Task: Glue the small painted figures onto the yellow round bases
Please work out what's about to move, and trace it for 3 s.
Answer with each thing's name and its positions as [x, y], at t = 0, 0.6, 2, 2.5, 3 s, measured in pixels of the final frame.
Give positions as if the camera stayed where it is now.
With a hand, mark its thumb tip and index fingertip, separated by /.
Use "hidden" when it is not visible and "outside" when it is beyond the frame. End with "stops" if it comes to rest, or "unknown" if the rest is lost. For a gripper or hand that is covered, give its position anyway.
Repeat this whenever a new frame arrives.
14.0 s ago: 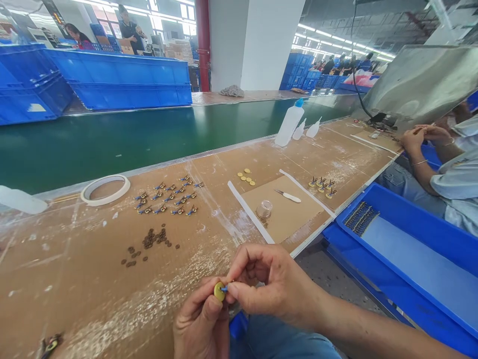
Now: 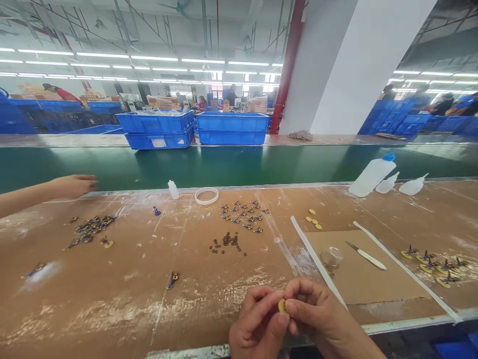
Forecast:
small dark and gold painted figure: [173, 279] [175, 278] [239, 279] [240, 282] [242, 294]
right hand: [282, 302]/[286, 301] [259, 278]/[256, 282] [244, 285]/[236, 283] [247, 292]/[236, 282] [251, 295]/[241, 293]

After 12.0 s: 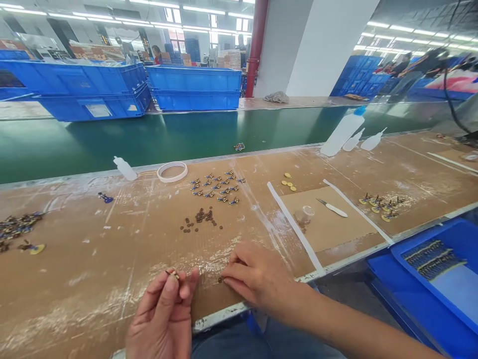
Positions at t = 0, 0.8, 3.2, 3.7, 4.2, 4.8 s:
small dark and gold painted figure: [176, 276] [217, 274] hidden hidden [232, 320] [233, 322]
small brown disc: [220, 280] [228, 264] [232, 263] stops
white-handled knife: [334, 208] [334, 208] [340, 201] [274, 307] [250, 314] [249, 314]
left hand: [181, 277]/[170, 277] [217, 284]/[206, 270] unknown
right hand: [226, 277]/[228, 279] [225, 262]/[229, 273] [337, 194]/[339, 200] [276, 312]/[267, 306] [255, 313]/[247, 314] [255, 314]/[247, 314]

